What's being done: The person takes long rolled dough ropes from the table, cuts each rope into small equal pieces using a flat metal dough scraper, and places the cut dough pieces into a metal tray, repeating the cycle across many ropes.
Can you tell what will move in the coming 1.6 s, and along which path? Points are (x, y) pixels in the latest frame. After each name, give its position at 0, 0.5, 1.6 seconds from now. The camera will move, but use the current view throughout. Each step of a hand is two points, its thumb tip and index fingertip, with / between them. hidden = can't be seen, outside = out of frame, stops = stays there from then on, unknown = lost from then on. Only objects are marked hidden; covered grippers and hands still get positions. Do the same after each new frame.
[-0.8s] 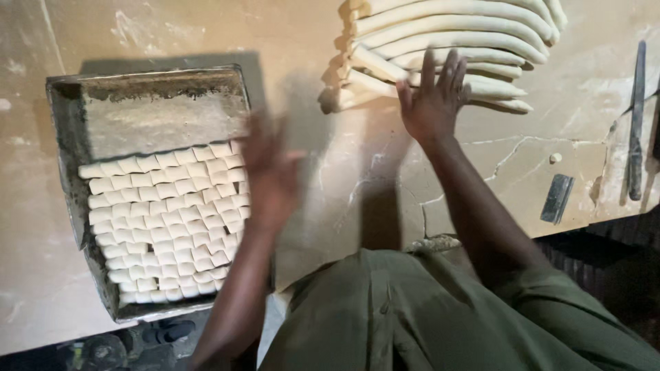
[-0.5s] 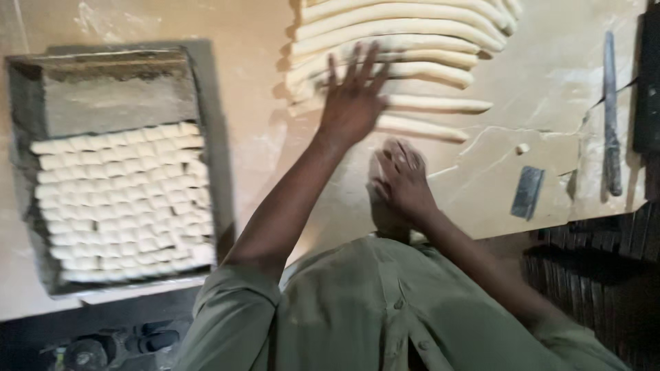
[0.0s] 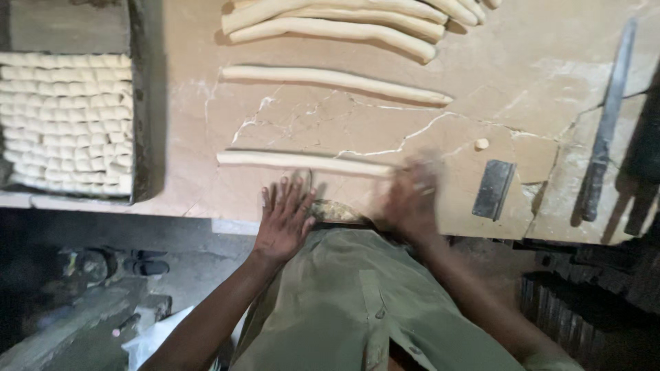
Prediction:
long dough rope: (315, 163) (323, 107) (328, 186)
left hand: (313, 219)/(313, 188) (305, 78)/(307, 37) (264, 220)/(270, 186)
right hand: (383, 196)/(397, 169) (321, 71)/(323, 28) (336, 216)/(348, 190)

